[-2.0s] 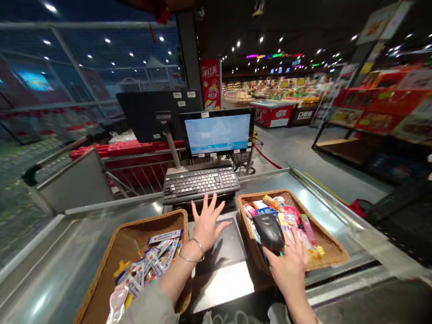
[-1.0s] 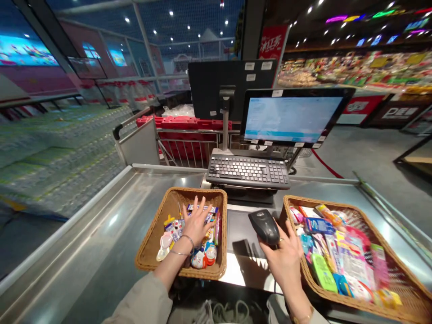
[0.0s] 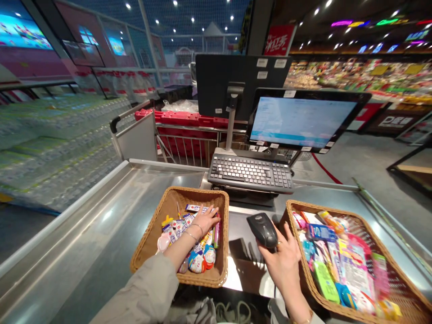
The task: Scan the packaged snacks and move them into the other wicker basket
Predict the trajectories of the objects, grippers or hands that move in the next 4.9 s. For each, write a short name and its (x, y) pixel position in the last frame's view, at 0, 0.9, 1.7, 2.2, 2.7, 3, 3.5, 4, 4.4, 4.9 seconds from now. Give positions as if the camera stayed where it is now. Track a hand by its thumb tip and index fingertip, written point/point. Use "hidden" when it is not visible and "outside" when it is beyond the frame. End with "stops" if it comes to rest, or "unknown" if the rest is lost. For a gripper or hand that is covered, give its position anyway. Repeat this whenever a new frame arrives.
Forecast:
black handheld barcode scanner: (262, 230) (261, 233) (261, 237) (261, 239) stops
pink candy tube with green cap: (217, 233) (207, 237) (207, 220) (211, 214) (218, 212) (221, 211) (223, 211) stops
left hand: (212, 223)/(220, 221) (202, 230)/(202, 229) (198, 222)/(197, 219) (203, 218)/(199, 217) (209, 217)/(208, 212) (213, 215)/(211, 211) (214, 216)/(212, 211) stops
right hand: (260, 240)/(267, 228) (260, 243)/(266, 231) (260, 250)/(265, 235) (260, 252)/(263, 237) (262, 253)/(262, 245) (262, 253)/(261, 240) (260, 254)/(258, 243) (263, 255)/(260, 244) stops

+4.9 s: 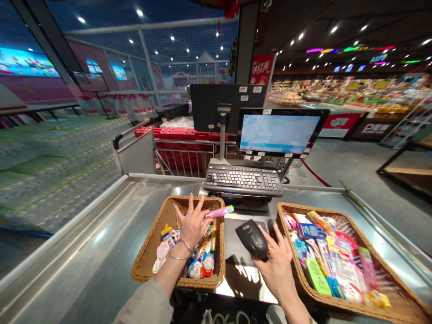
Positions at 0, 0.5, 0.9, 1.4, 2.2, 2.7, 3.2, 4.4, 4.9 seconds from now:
black handheld barcode scanner: (252, 238) (254, 239) (259, 239) (269, 242) (292, 248) (309, 252) (342, 264) (362, 266) (305, 238)
pink candy tube with green cap: (220, 212) (222, 211) (227, 210) (236, 211) (256, 214) (266, 214) (282, 220) (317, 247) (317, 247)
left hand: (212, 218)/(211, 214) (214, 217)/(213, 212) (219, 215)/(218, 211) (228, 214)/(227, 210) (251, 216)/(248, 210) (263, 215)/(262, 209) (280, 218)/(279, 212) (296, 218)/(302, 203) (262, 214)/(261, 196)
right hand: (256, 252)/(253, 242) (258, 252)/(255, 241) (263, 253)/(260, 241) (272, 255)/(271, 241) (289, 261)/(291, 249) (305, 262)/(316, 248) (336, 271)/(352, 261) (352, 273)/(368, 266) (300, 247)/(309, 235)

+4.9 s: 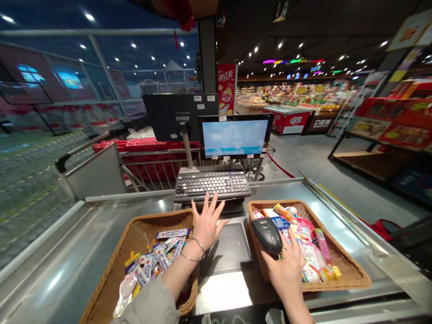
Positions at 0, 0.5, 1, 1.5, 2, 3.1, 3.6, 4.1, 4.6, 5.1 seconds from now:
black handheld barcode scanner: (267, 236) (243, 234) (226, 239) (221, 243) (223, 243) (224, 242) (224, 242) (227, 242) stops
left hand: (228, 220)/(226, 202) (197, 228)/(196, 212) (175, 243)/(174, 229) (162, 255)/(166, 240) (158, 259)/(168, 252) (160, 259)/(163, 257) (163, 256)/(165, 253) (156, 251)/(159, 250) (172, 266)/(168, 258) unknown
right hand: (262, 246)/(270, 232) (241, 245)/(246, 229) (224, 251)/(230, 233) (220, 254)/(226, 236) (220, 255)/(226, 239) (222, 254)/(229, 236) (222, 255)/(229, 236) (226, 255)/(231, 237) (223, 255)/(230, 237) (226, 254)/(231, 239)

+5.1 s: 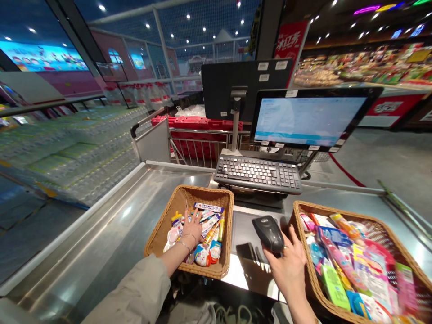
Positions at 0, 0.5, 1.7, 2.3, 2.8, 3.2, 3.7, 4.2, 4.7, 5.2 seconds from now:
black handheld barcode scanner: (268, 233) (268, 233) (268, 233) (270, 234) (269, 235) (269, 237) (269, 237) (267, 238) (268, 239) (281, 241)
long white and blue candy pack: (209, 224) (207, 223) (232, 205) (240, 207) (243, 209) (245, 207) (245, 207) (244, 207) (246, 205) (257, 204)
right hand: (265, 244)/(272, 231) (265, 244)/(274, 230) (267, 245)/(270, 241) (269, 246)/(271, 240) (269, 248)/(272, 248) (271, 251)/(273, 249) (271, 252)/(273, 251) (272, 253)/(272, 249) (272, 254)/(271, 245) (283, 256)/(284, 253)

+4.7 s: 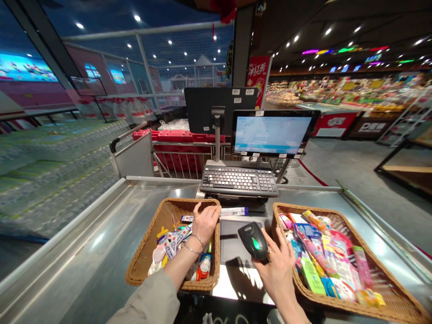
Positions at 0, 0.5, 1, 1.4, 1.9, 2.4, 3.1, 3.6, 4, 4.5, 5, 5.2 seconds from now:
black handheld barcode scanner: (253, 240) (264, 241) (282, 244) (297, 250) (329, 268) (362, 286) (309, 252) (273, 242) (257, 241) (247, 240) stops
long white and blue candy pack: (232, 212) (241, 209) (255, 209) (267, 211) (281, 218) (299, 259) stops
left hand: (217, 212)/(222, 208) (226, 209)/(231, 204) (241, 207)/(247, 204) (253, 208)/(260, 204) (270, 213)/(277, 210) (291, 221)/(307, 219) (261, 221)/(265, 208) (226, 222)/(230, 210) (204, 226)/(208, 216) (193, 246)/(199, 236) (190, 270)/(193, 268) (186, 268)/(191, 260)
right hand: (257, 254)/(256, 246) (267, 254)/(267, 252) (283, 255)/(284, 247) (294, 259)/(303, 247) (323, 277)/(333, 271) (353, 292)/(367, 291) (304, 261)/(315, 253) (272, 251)/(280, 240) (257, 251)/(263, 238) (246, 250)/(250, 241) (243, 250)/(246, 243) (243, 249)/(247, 243)

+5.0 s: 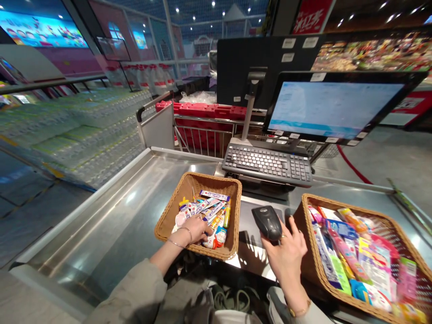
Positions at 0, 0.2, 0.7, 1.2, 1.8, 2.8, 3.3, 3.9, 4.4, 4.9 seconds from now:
black handheld barcode scanner: (267, 223) (267, 223) (266, 223) (268, 223) (269, 222) (280, 224) (284, 226) (284, 230) (286, 232) (287, 234)
small rounded pink snack pack: (195, 238) (195, 238) (195, 238) (195, 236) (197, 228) (225, 194) (242, 193) (261, 192) (266, 192) (267, 192)
left hand: (208, 238)/(210, 237) (204, 235)/(208, 229) (186, 237)/(189, 234) (186, 242)/(190, 233) (192, 228)/(193, 226) (218, 196)/(222, 189) (233, 194)/(238, 187) (250, 195)/(254, 188) (254, 194)/(260, 187) (255, 193)/(260, 188)
right hand: (265, 233)/(269, 227) (266, 232)/(270, 227) (263, 231)/(268, 225) (265, 231)/(270, 229) (267, 231)/(273, 226) (278, 234)/(283, 226) (283, 239)/(286, 231) (288, 245)/(286, 232) (289, 246)/(289, 231) (289, 248)/(290, 232)

